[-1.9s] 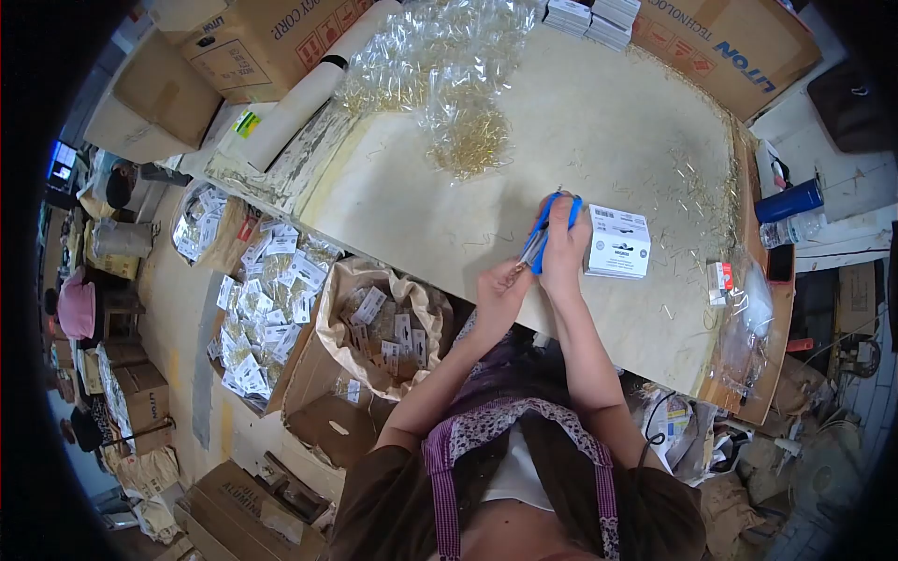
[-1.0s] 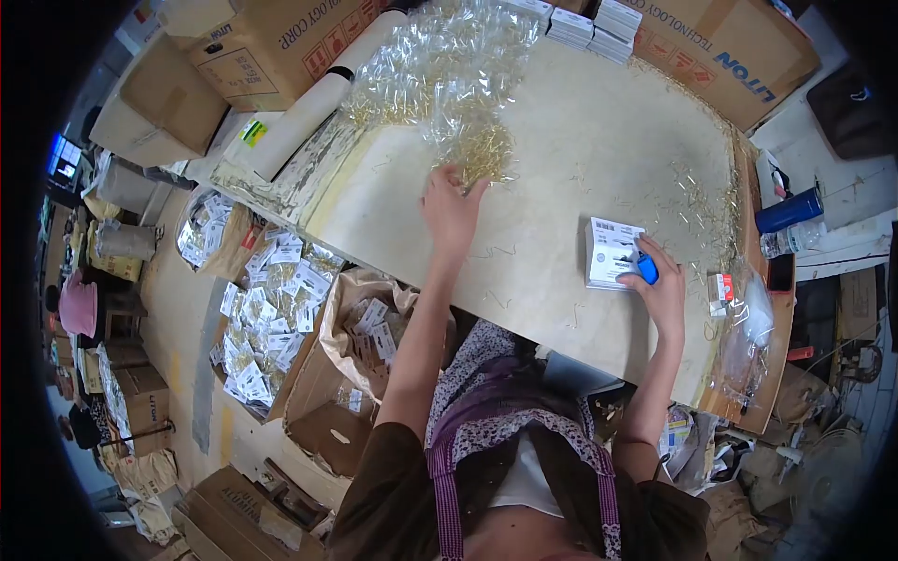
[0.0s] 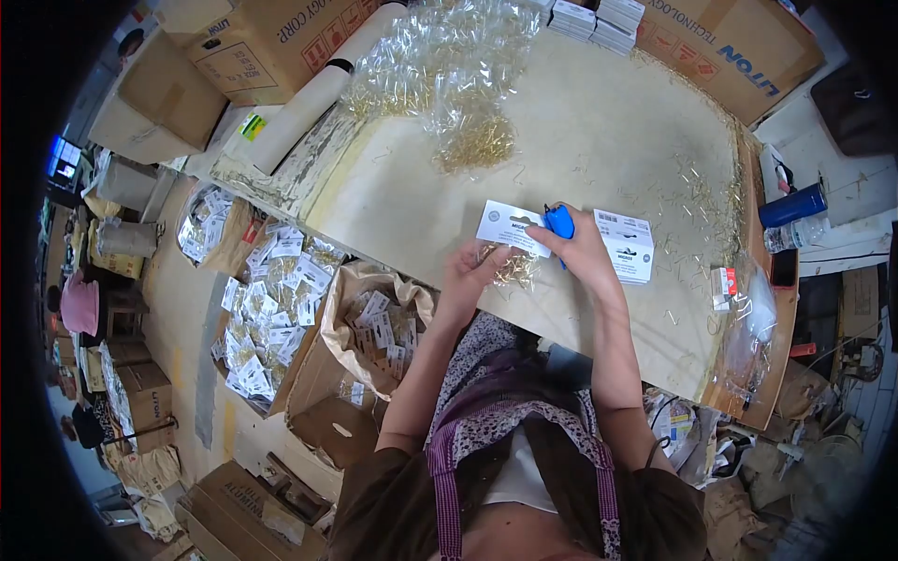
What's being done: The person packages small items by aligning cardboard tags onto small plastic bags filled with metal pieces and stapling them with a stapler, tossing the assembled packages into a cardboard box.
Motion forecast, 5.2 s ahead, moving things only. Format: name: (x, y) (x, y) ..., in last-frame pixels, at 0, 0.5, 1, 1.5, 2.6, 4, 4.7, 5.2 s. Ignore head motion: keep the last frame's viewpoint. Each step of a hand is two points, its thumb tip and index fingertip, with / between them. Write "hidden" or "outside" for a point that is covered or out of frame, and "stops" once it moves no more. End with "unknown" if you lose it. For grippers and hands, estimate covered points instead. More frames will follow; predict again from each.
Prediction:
blue stapler: (560, 223) (568, 225) (563, 230) (543, 231) (560, 226) (560, 212) (531, 236) (614, 250)
clear bag of metal pieces: (512, 265) (522, 271) (533, 275) (513, 274) (527, 276) (498, 287) (501, 283) hidden
white cardboard tag: (512, 227) (523, 240) (536, 247) (521, 251) (528, 242) (493, 251) (511, 259) hidden
left hand: (505, 250)/(511, 242) (513, 257)/(519, 253) (531, 267)/(537, 267) (523, 276)/(530, 273) (527, 263)/(531, 267) (487, 275)/(494, 266) (515, 277)/(522, 284) (442, 221)/(435, 208)
right hand: (532, 232)/(548, 234) (572, 190)/(556, 212) (573, 201)/(555, 218) (537, 198)/(534, 222) (586, 191)/(559, 203) (555, 173)/(544, 181) (531, 200)/(521, 222) (604, 223)/(607, 230)

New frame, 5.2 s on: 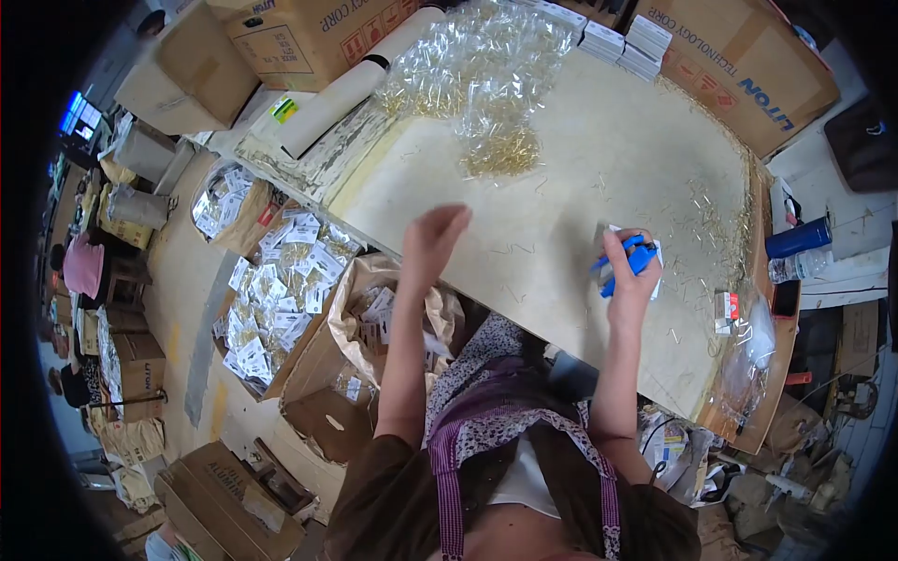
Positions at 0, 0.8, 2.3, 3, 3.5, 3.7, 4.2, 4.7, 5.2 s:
blue stapler: (629, 261) (644, 259) (581, 251) (654, 280) (636, 251) (621, 238) (572, 234) (586, 227) (580, 237)
clear bag of metal pieces: hidden (486, 226) (539, 291) hidden hidden hidden hidden hidden hidden
white cardboard tag: (623, 254) (606, 238) (552, 272) hidden hidden hidden hidden hidden hidden
clear bag of metal pieces: hidden hidden (514, 165) (514, 165) (509, 225) (520, 251) (531, 277) (541, 277) (546, 284)
white cardboard tag: hidden hidden (637, 264) (627, 263) (600, 230) (581, 219) (529, 239) (538, 246) (546, 258)
left hand: (466, 221)/(460, 208) (470, 217)/(473, 208) (553, 291)/(557, 298) (507, 187)/(492, 182) (498, 223)/(502, 211) (511, 258)/(516, 238) (531, 272)/(530, 250) (533, 267)/(538, 262) (545, 277)/(550, 270)
right hand: (621, 235)/(623, 242) (618, 252)/(629, 252) (579, 231)/(570, 238) (636, 287)/(657, 257) (613, 242)/(623, 245) (595, 231)/(605, 236) (545, 245)/(563, 238) (583, 197)/(572, 214) (587, 211)/(570, 227)

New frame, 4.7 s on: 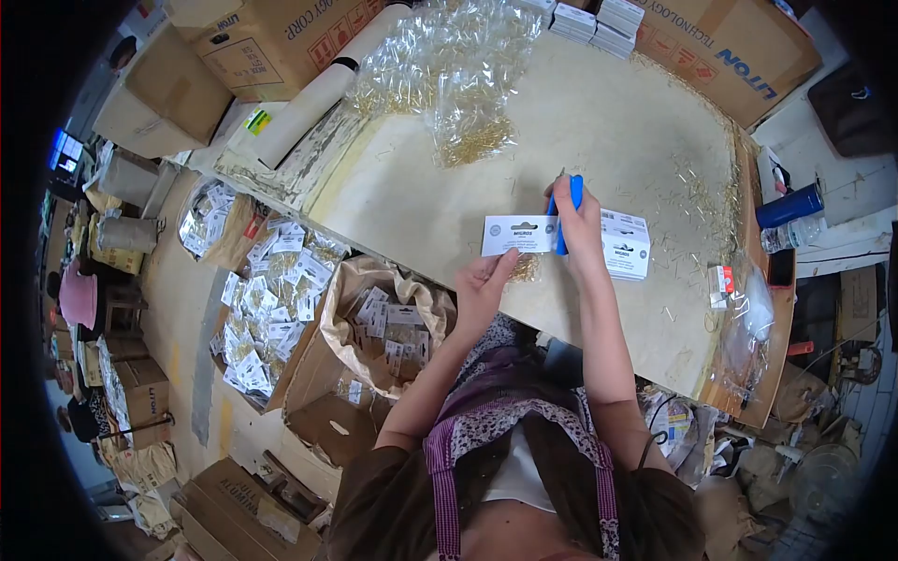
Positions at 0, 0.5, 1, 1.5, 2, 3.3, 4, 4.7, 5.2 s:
blue stapler: (565, 210) (560, 221) (556, 230) (653, 244) (649, 256) (560, 210) (558, 218) (542, 228) (643, 255)
clear bag of metal pieces: (522, 265) (529, 271) (526, 279) (418, 303) hidden hidden hidden hidden hidden
white cardboard tag: (518, 234) (528, 245) (535, 258) (435, 297) hidden hidden hidden hidden hidden
clear bag of metal pieces: hidden hidden hidden (474, 139) (475, 139) (511, 260) (523, 270) (520, 276) hidden
white cardboard tag: (624, 244) (624, 244) (624, 244) (624, 244) (616, 240) (506, 226) (518, 245) (516, 247) hidden
left hand: (515, 256)/(520, 250) (528, 265)/(534, 257) (536, 280)/(539, 288) (422, 272)/(417, 258) (457, 167)/(440, 161) (498, 252)/(501, 246) (514, 268)/(517, 258) (517, 269)/(522, 270) (438, 153)/(422, 159)
right hand: (560, 180)/(551, 198) (565, 194)/(549, 211) (550, 205)/(545, 224) (635, 234)/(647, 235) (626, 257)/(646, 242) (553, 177)/(546, 197) (552, 186)/(542, 204) (545, 202)/(540, 216) (622, 267)/(639, 235)

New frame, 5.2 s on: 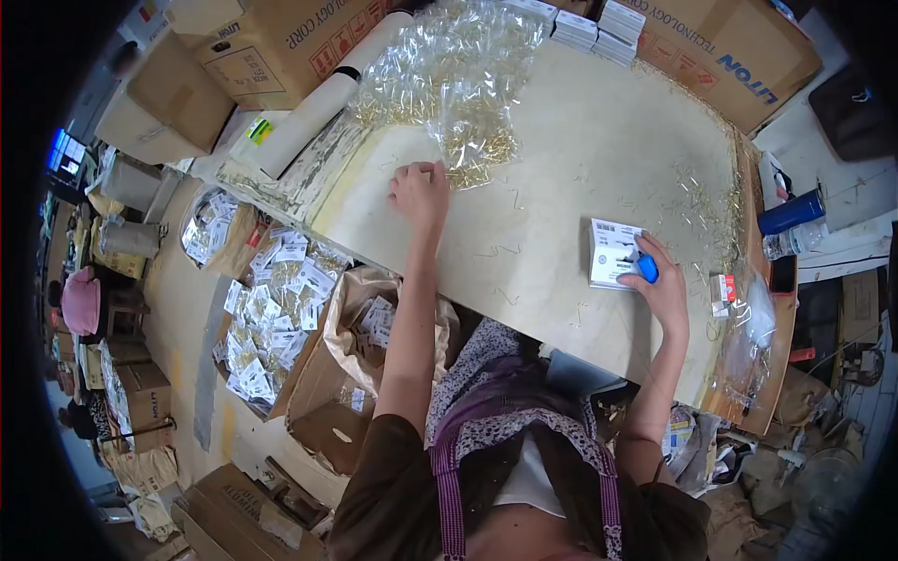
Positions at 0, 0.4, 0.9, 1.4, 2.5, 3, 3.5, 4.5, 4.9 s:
blue stapler: (645, 266) (629, 257) (565, 261) (566, 234) (556, 241) (607, 247) (643, 266) (576, 226) (562, 221)
clear bag of metal pieces: (469, 167) (476, 217) (510, 263) (522, 278) (536, 291) (474, 322) hidden hidden hidden
white cardboard tag: (615, 254) (595, 238) (541, 220) (517, 237) (534, 264) (485, 312) hidden hidden hidden
clear bag of metal pieces: hidden hidden hidden hidden hidden hidden (475, 143) (500, 258) (519, 281)
white cardboard tag: hidden hidden (628, 260) (628, 260) (628, 260) (628, 260) (617, 254) (534, 230) (515, 245)
left hand: (440, 164)/(425, 170) (437, 202)/(445, 204) (495, 253)/(499, 243) (516, 267)/(516, 247) (536, 286)/(540, 279) (466, 298)/(469, 287) (487, 160)/(467, 159) (494, 254)/(494, 235) (510, 266)/(515, 257)
right hand: (625, 279)/(642, 246) (600, 250)/(612, 245) (547, 238)/(557, 246) (539, 243)/(556, 237) (557, 217)/(544, 228) (582, 230)/(588, 235) (624, 278)/(642, 245) (548, 233)/(567, 232) (528, 230)/(544, 231)

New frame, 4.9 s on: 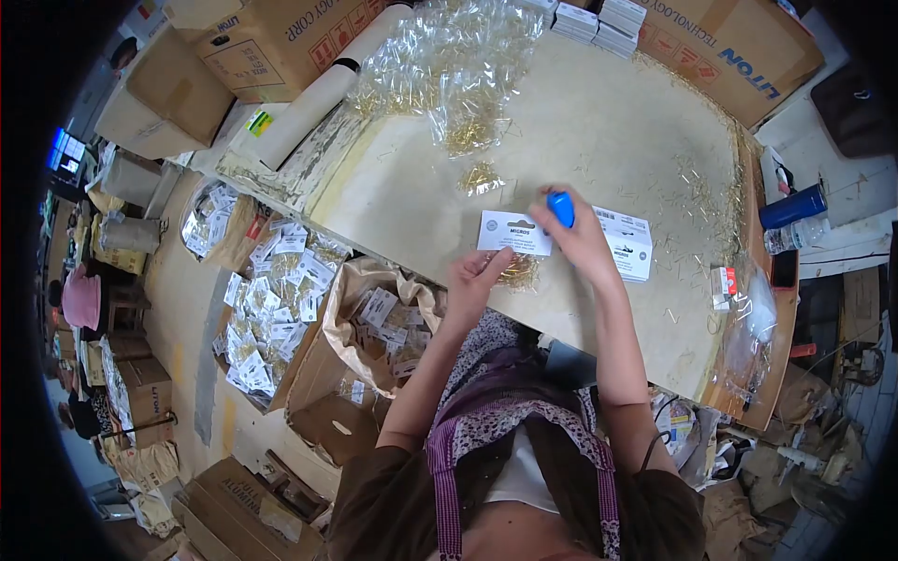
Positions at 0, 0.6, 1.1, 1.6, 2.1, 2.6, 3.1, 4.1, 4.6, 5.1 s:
blue stapler: (561, 209) (573, 225) (555, 241) (544, 240) (585, 269) (566, 291) (565, 292) (567, 295) (569, 294) (564, 303)
clear bag of metal pieces: (518, 271) (535, 277) (529, 286) (527, 279) (403, 328) (369, 325) stops
white cardboard tag: (514, 233) (531, 250) (537, 263) (530, 241) (404, 294) (377, 297) stops
left hand: (509, 255)/(513, 246) (529, 272)/(532, 261) (539, 281)/(545, 284) (517, 274)/(524, 273) (364, 325)/(375, 323) (288, 559)/outside outside outside outside (517, 538)/(498, 539)
right hand: (526, 218)/(543, 220) (573, 193)/(561, 216) (554, 208)/(547, 227) (578, 209)/(555, 211) (606, 237)/(587, 243) (560, 267)/(560, 275) (550, 274)/(554, 278) (557, 270)/(559, 274) (561, 271)/(562, 273) (534, 296)/(548, 291)

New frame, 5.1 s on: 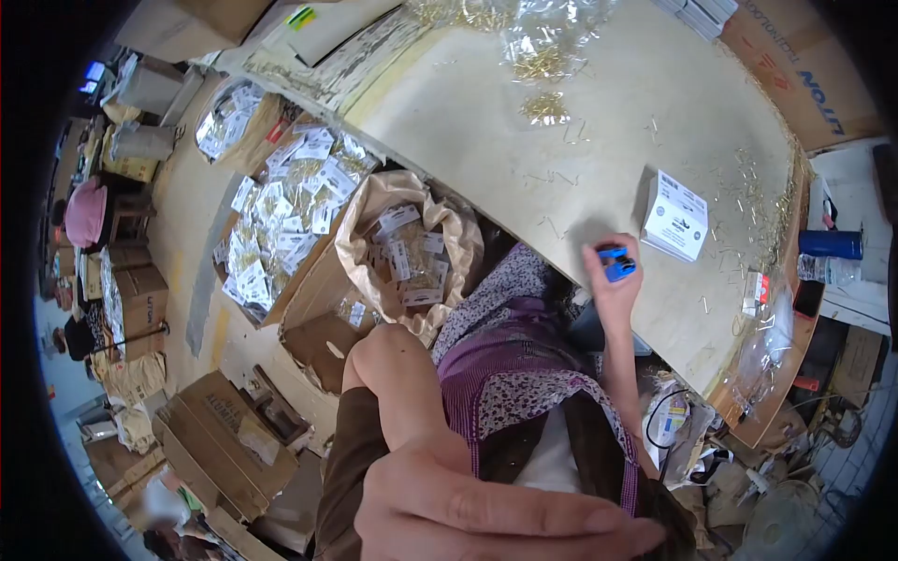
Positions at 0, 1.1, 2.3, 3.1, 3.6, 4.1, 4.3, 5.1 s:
blue stapler: (616, 262) (651, 219) (702, 243) (648, 197) (645, 215) (649, 217) (655, 220) (644, 223)
clear bag of metal pieces: (543, 107) (591, 192) (564, 225) (572, 252) (589, 264) (594, 258) (597, 260) (582, 259)
white cardboard tag: (676, 216) (676, 216) (670, 214) (582, 212) (589, 234) (597, 226) (596, 225) (601, 242)
left hand: (601, 549)/(576, 549) (574, 164)/(568, 160) (568, 225)/(572, 201) (575, 234)/(577, 227) (587, 252)/(589, 243) (593, 243)/(596, 243) (597, 240)/(599, 238) (595, 260)/(593, 269)
right hand: (587, 247)/(601, 245) (629, 207)/(630, 199) (682, 240)/(702, 228) (626, 186)/(635, 182) (649, 191)/(629, 207) (659, 197)/(639, 199) (655, 205)/(648, 198) (654, 201)/(632, 211)

